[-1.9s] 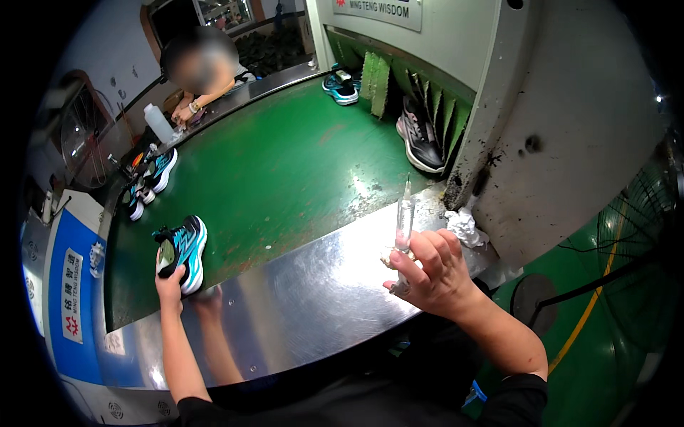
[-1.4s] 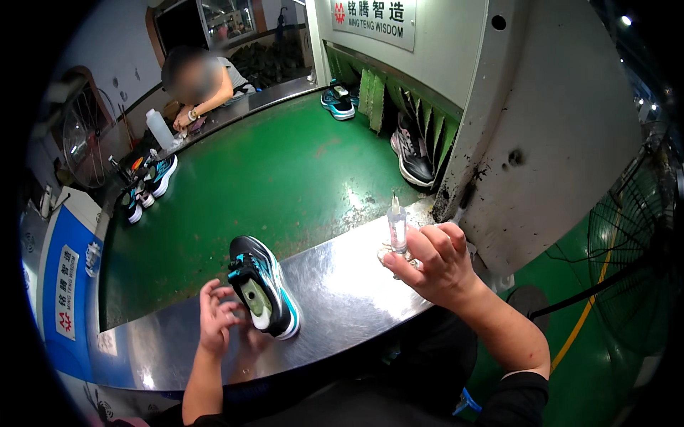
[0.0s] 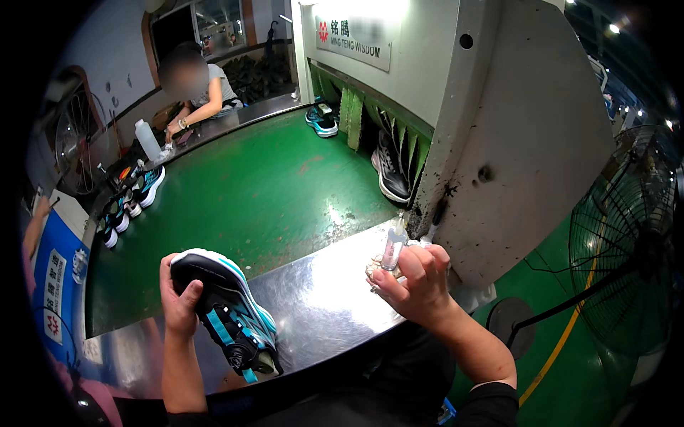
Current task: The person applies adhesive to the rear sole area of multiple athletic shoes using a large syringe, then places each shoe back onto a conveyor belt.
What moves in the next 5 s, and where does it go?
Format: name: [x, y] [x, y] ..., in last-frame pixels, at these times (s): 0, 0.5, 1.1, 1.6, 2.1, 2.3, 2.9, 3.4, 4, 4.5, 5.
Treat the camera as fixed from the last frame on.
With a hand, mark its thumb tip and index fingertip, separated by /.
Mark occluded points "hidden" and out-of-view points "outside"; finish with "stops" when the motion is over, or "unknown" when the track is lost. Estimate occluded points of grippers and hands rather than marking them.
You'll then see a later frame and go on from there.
large clear syringe: [391, 253] [403, 251] [393, 301] [382, 302] [376, 311] [385, 313] [389, 305] [296, 329] [300, 329] [303, 330] [316, 331]
black and turquoise athletic shoe: [227, 313] [232, 312] [231, 311] [250, 316] [250, 318] [252, 317] [250, 321] [250, 334] [250, 335] [248, 333] [248, 326]
left hand: [198, 282]/[186, 258] [227, 297]/[200, 263] [199, 289]/[197, 260] [202, 269]/[227, 261] [199, 269]/[224, 262] [202, 269]/[226, 261] [224, 306]/[228, 273] [250, 338]/[241, 294] [251, 340]/[241, 296] [245, 338]/[238, 294] [236, 328]/[230, 285]
right hand: [377, 272]/[372, 271] [376, 328]/[407, 262] [395, 361]/[393, 300] [397, 352]/[380, 309] [385, 361]/[374, 307] [394, 363]/[387, 305] [465, 339]/[390, 288] [380, 360]/[284, 306] [387, 346]/[289, 312] [394, 349]/[293, 313] [407, 360]/[311, 318]

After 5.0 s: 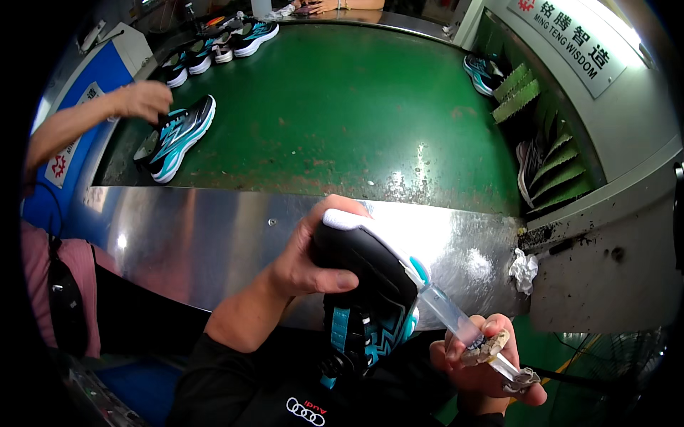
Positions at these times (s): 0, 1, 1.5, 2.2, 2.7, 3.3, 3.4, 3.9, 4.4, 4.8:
large clear syringe: [470, 336] [446, 342] [440, 358] [437, 367] [433, 363] [425, 350] [420, 349] [415, 354] [424, 364] [441, 395]
black and turquoise athletic shoe: [369, 290] [358, 262] [351, 264] [345, 267] [336, 267] [291, 266] [290, 269] [293, 297] [338, 300] [349, 305]
left hand: [349, 285]/[361, 216] [325, 206]/[349, 183] [313, 189]/[341, 183] [310, 175]/[338, 174] [307, 173]/[331, 176] [242, 212]/[253, 206] [232, 223]/[243, 217] [233, 306]/[242, 289] [299, 375]/[310, 331] [337, 384]/[368, 353]
right hand: [546, 399]/[489, 327] [509, 405]/[456, 333] [498, 417]/[452, 354] [492, 423]/[449, 364] [487, 418]/[445, 359] [460, 417]/[426, 345] [451, 420]/[421, 344] [442, 426]/[416, 349] outside/[430, 356] outside/[440, 392]

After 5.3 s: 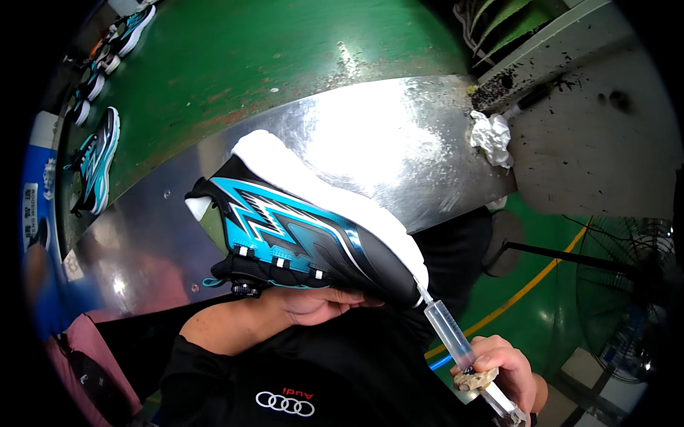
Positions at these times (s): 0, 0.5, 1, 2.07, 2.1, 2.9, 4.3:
large clear syringe: [465, 360] [469, 341] [449, 331] [426, 323] [427, 324] [456, 343] [406, 182]
black and turquoise athletic shoe: [305, 230] [318, 218] [322, 203] [317, 189] [317, 189] [320, 188] [332, 19]
left hand: [351, 298]/[373, 278] [370, 273]/[380, 248] [378, 255]/[396, 231] [379, 243]/[403, 222] [379, 243]/[404, 222] [382, 241]/[403, 226] [77, 200]/[90, 197]
right hand: outside/[473, 363] outside/[474, 356] [427, 424]/[444, 355] [390, 392]/[419, 345] unknown

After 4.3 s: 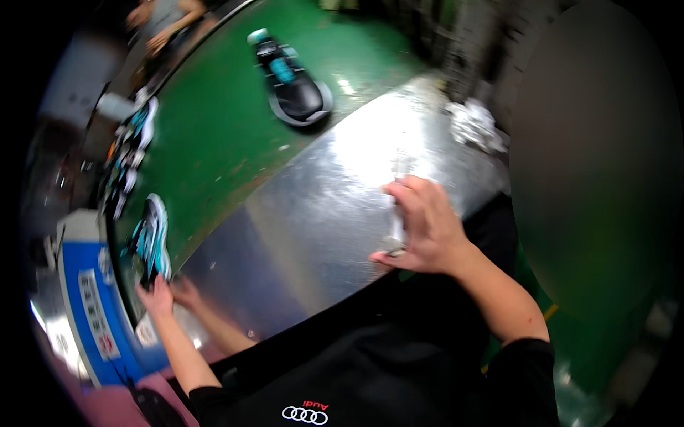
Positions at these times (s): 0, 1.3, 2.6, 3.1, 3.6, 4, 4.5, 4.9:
large clear syringe: [398, 208] [434, 237] [438, 232] [312, 325] [283, 338] [273, 346] [317, 329] [335, 309]
black and turquoise athletic shoe: [152, 240] [240, 248] [281, 243] [288, 274] [291, 289] [290, 291] [284, 285] [276, 277]
left hand: [139, 280]/[151, 275] [193, 285]/[214, 299] [217, 243]/[204, 200] [236, 301]/[213, 240] [251, 317]/[214, 257] [248, 318]/[211, 257] [232, 307]/[204, 245] [211, 290]/[198, 229]
right hand: [377, 255]/[393, 187] [434, 314]/[430, 221] [498, 310]/[435, 205] [379, 334]/[301, 337] outside/[253, 331] outside/[243, 339] outside/[291, 324] [482, 408]/[323, 301]

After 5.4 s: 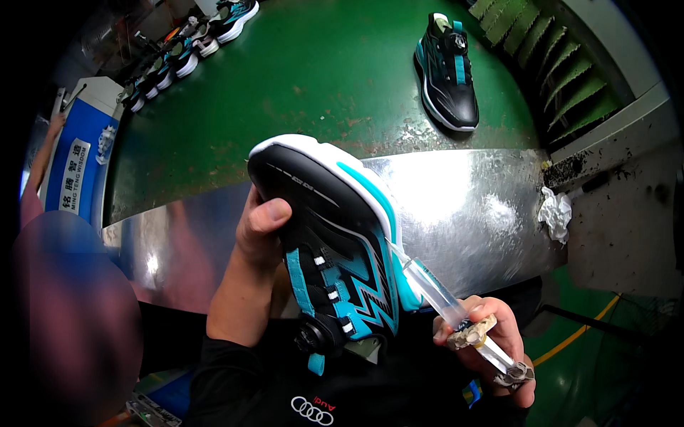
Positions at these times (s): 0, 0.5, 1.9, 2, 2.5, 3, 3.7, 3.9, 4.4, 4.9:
large clear syringe: [460, 320] [450, 334] [450, 344] [449, 341] [429, 331] [424, 335] [439, 355] [443, 378] [484, 417] [510, 414]
black and turquoise athletic shoe: [333, 246] [337, 238] [335, 241] [329, 245] [304, 252] [316, 273] [365, 281] [366, 285] [385, 292] [419, 284]
left hand: [280, 207]/[314, 152] [270, 180]/[313, 147] [271, 151]/[299, 148] [263, 154]/[290, 154] [218, 224]/[237, 210] [230, 294]/[240, 274] [319, 372]/[338, 320] [326, 370]/[360, 328] [383, 362]/[408, 345] [428, 339]/[446, 324]
right hand: [530, 407]/[474, 311] [518, 417]/[460, 329] [504, 415]/[457, 342] [502, 413]/[455, 340] [458, 411]/[428, 326] [445, 418]/[425, 328] outside/[437, 351] outside/[436, 369] outside/[486, 419] outside/[511, 422]

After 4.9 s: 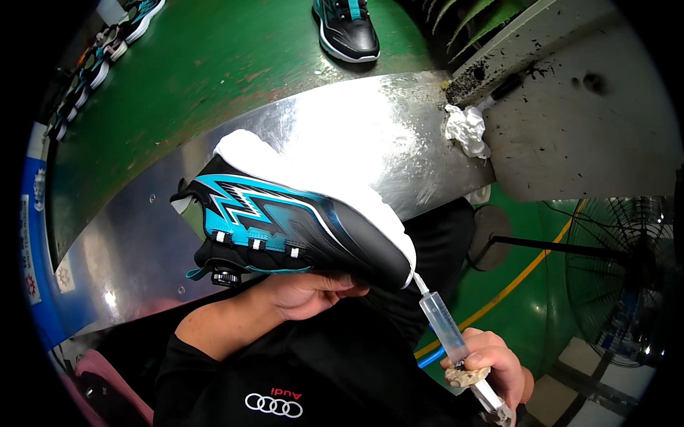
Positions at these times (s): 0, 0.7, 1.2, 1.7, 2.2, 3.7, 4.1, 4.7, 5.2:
large clear syringe: [460, 355] [421, 336] [406, 330] [411, 323] [433, 222] [400, 158] stops
black and turquoise athletic shoe: [294, 217] [304, 199] [306, 193] [311, 182] [253, 225] [286, 32] stops
left hand: [340, 282]/[357, 262] [358, 253]/[375, 233] [359, 249]/[380, 225] [364, 240]/[386, 219] [245, 315]/[278, 275] [286, 153]/[294, 161] [298, 168]/[302, 166] [226, 84]/[222, 77] [240, 78]/[234, 76]
right hand: outside/[462, 365] [397, 413]/[414, 350] [375, 389]/[394, 348] [379, 386]/[403, 342] [387, 288]/[441, 217] [356, 208]/[398, 151] stops

